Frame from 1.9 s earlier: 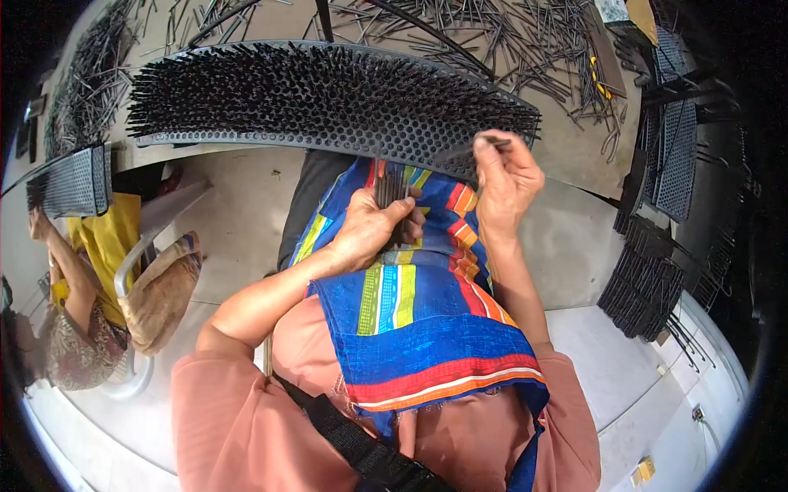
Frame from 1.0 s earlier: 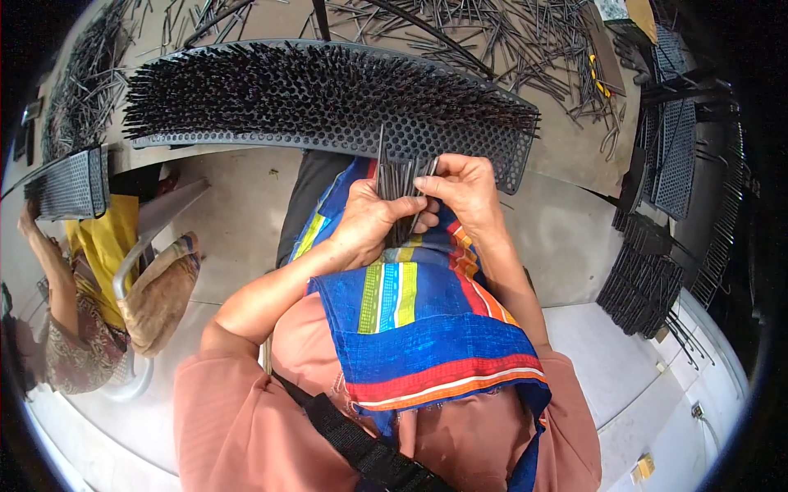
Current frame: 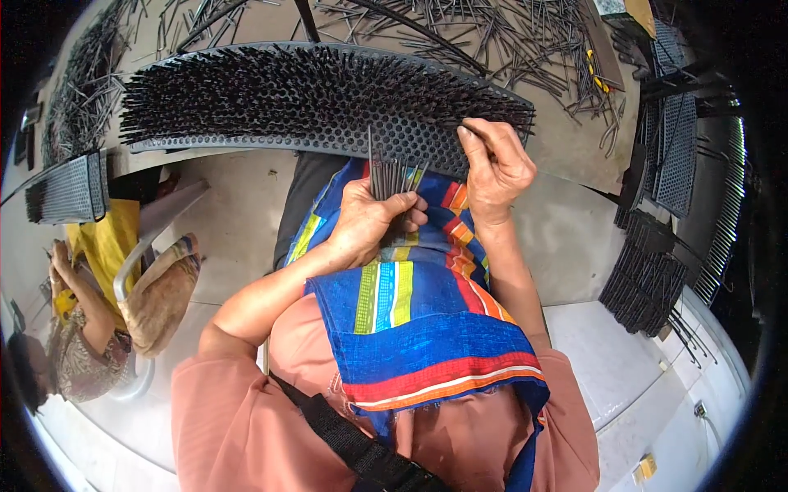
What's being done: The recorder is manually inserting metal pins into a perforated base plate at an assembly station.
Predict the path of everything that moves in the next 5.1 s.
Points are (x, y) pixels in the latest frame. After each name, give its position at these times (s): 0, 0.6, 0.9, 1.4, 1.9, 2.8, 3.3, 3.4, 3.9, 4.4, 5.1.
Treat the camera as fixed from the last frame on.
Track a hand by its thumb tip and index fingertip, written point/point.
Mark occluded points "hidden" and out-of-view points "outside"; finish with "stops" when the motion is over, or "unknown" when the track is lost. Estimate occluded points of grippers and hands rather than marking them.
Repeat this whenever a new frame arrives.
bundle of dark metal pins: (390, 187) (388, 189) (373, 187) (367, 187) (368, 185) (369, 186) (368, 187) (367, 187) (366, 186) (376, 186) (381, 194)
small pinch of dark metal pins: hidden (421, 171) (449, 143) (411, 122) (388, 111) (397, 110) (376, 111) hidden hidden hidden hidden
left hand: (412, 193)/(417, 195) (412, 195)/(416, 191) (389, 195)/(400, 192) (382, 197)/(391, 191) (381, 196)/(387, 183) (386, 193)/(389, 184) (387, 191)/(391, 183) (387, 191)/(392, 181) (382, 186)/(391, 179) (391, 189)/(400, 188) (394, 205)/(401, 206)
right hand: (464, 130)/(469, 122) (424, 172)/(424, 164) (430, 145)/(433, 138) (404, 123)/(408, 115) (392, 114)/(390, 103) (404, 113)/(403, 103) (389, 119)/(384, 108) (399, 136)/(399, 125) (431, 126)/(434, 121) (423, 143)/(427, 142) (430, 125)/(435, 116)

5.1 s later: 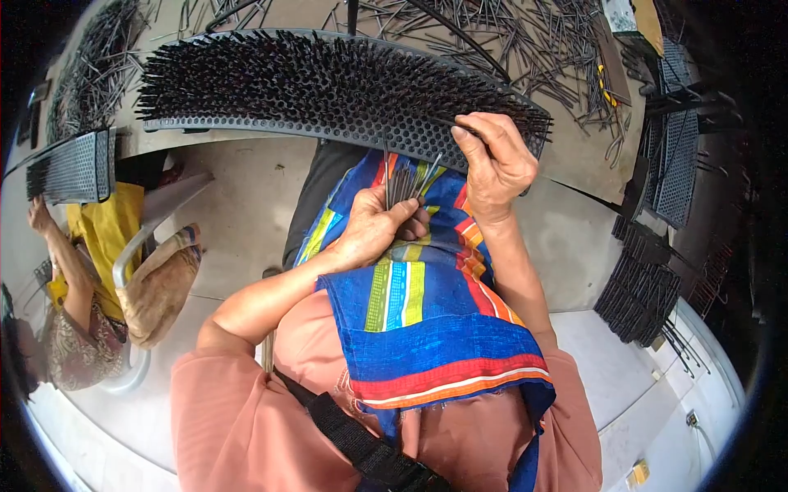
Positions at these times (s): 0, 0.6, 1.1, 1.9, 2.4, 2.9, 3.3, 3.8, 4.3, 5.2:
bundle of dark metal pins: (401, 189) (399, 189) (400, 189) (406, 186) (416, 186) (407, 179) (408, 180) (409, 178) (406, 180) (414, 178)
left hand: (414, 201)/(421, 203) (412, 199)/(422, 202) (416, 197)/(424, 201) (418, 192)/(427, 193) (427, 194)/(437, 193) (417, 184)/(423, 179) (421, 185)/(425, 181) (429, 179)/(430, 173) (420, 182)/(426, 179) (425, 180)/(431, 175)
right hand: (459, 125)/(465, 117) (431, 153)/(436, 143) (439, 110)/(438, 102) (476, 138)/(477, 136) (445, 161)/(446, 161) (483, 127)/(488, 124) (470, 129)/(474, 123) (457, 136)/(461, 125) (499, 131)/(505, 127) (476, 128)/(481, 122)

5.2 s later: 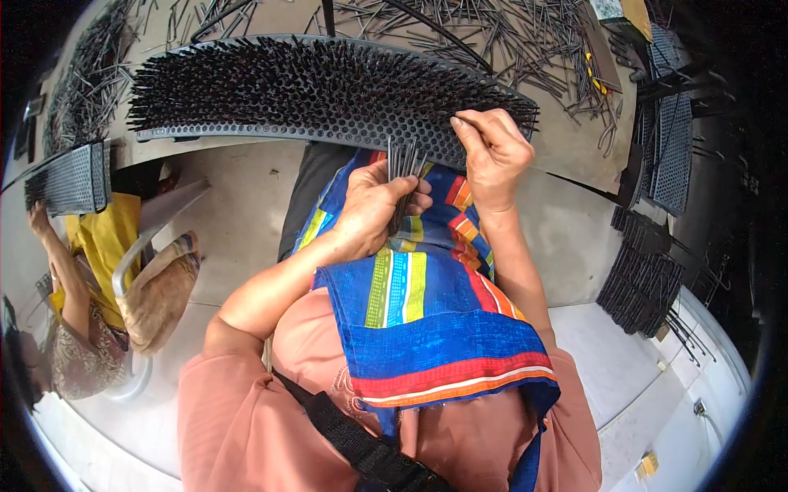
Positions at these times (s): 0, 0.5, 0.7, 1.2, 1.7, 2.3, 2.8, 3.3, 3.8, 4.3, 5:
bundle of dark metal pins: (401, 175) (395, 180) (368, 167) (370, 178) (370, 177) (375, 186) (383, 181) (390, 182) (394, 181) (397, 178) (401, 178)
left hand: (412, 177)/(418, 171) (407, 180)/(416, 177) (381, 174)/(389, 170) (384, 178)/(386, 171) (385, 178)/(389, 169) (383, 187)/(392, 181) (394, 186)/(398, 178) (403, 183)/(411, 172) (402, 183)/(410, 173) (403, 184)/(411, 174) (409, 183)/(417, 171)
right hand: (460, 121)/(464, 115) (415, 162)/(418, 162) (434, 133)/(437, 129) (418, 117)/(423, 110) (400, 109)/(403, 105) (442, 120)/(444, 116) (423, 119)/(427, 113) (402, 164)/(403, 162) (449, 132)/(456, 125) (424, 156)/(429, 146) (436, 140)/(439, 131)

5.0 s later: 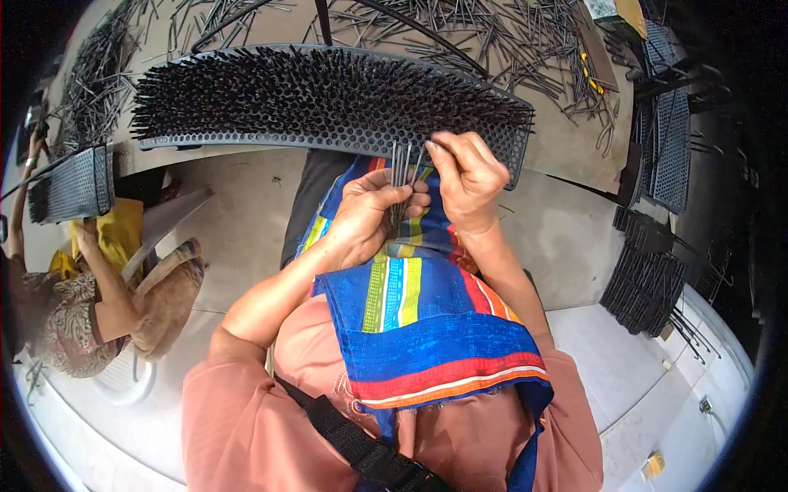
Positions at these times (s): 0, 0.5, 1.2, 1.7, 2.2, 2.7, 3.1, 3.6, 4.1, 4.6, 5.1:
bundle of dark metal pins: (400, 183) (404, 189) (406, 182) (413, 184) (423, 179) (453, 167) (459, 166) (464, 160) hidden hidden hidden
left hand: (408, 188)/(416, 176) (412, 182)/(421, 184) (410, 181)/(419, 179) (415, 189)/(426, 184) (426, 188)/(439, 185) (463, 178)/(476, 187) (465, 180)/(477, 182) (476, 176)/(488, 174) (482, 173)/(480, 161) (480, 175)/(482, 167) (295, 126)/(317, 89)
right hand: (434, 145)/(436, 136) (456, 150)/(458, 148) (469, 134)/(477, 131) (448, 146)/(455, 140) (451, 153)/(453, 146) (536, 151)/(536, 150) (517, 129)/(523, 126) (505, 133)/(508, 126) (540, 138)/(546, 132) (534, 138)/(538, 137) (539, 112)/(542, 105)

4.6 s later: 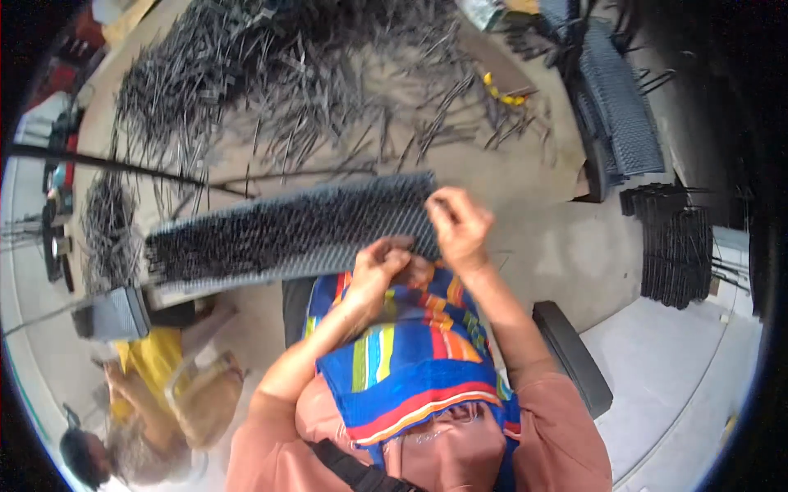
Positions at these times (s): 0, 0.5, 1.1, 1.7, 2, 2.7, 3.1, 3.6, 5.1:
heap of loose dark metal pins: (314, 43) (314, 43) (314, 43) (236, 12) (244, 26) (293, 52) (281, 32) (312, 46) (300, 100)
left hand: (406, 254)/(412, 243) (204, 302)/(217, 269) (196, 57)/(153, 56) (215, 51)/(183, 41) (226, 60)/(197, 51) (260, 92)/(242, 66) (239, 35)/(236, 53) (283, 28)/(280, 37) (258, 100)/(237, 88)
right hand: (434, 202)/(436, 199) (429, 174)/(430, 166) outside outside outside (375, 61)/(362, 40) (339, 18)/(368, 6) (357, 32)/(370, 22) (382, 119)/(360, 85)

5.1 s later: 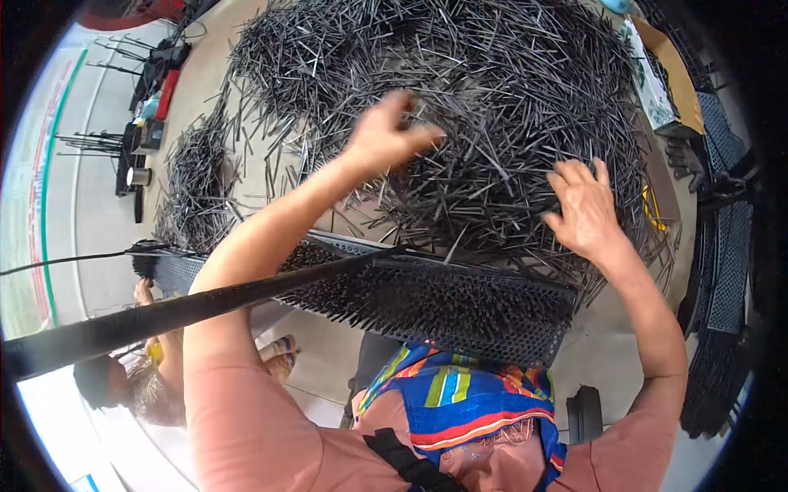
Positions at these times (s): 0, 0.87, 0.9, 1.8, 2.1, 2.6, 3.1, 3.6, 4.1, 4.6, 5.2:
heap of loose dark metal pins: (480, 160) (460, 156) (464, 157) (465, 158) (456, 167) (459, 164) (454, 163) (472, 156) (443, 165) (424, 165) (482, 162)
left hand: (433, 139)/(401, 103) (373, 155)/(366, 126) (370, 162)/(365, 132) (406, 105)/(362, 100) (406, 108)/(366, 103) (403, 113)/(366, 91) (396, 182)/(369, 122) (453, 105)/(420, 74) (382, 202)/(364, 127) (327, 213)/(332, 161) (452, 136)/(415, 82)
right hand: (553, 216)/(545, 168) (443, 205)/(428, 135) (447, 215)/(429, 146) (478, 256)/(445, 180) (506, 258)/(467, 193) (404, 198)/(395, 129) (501, 223)/(496, 156) (492, 222)/(493, 156) (490, 197)/(488, 136) (468, 203)/(456, 144) (500, 224)/(491, 207)

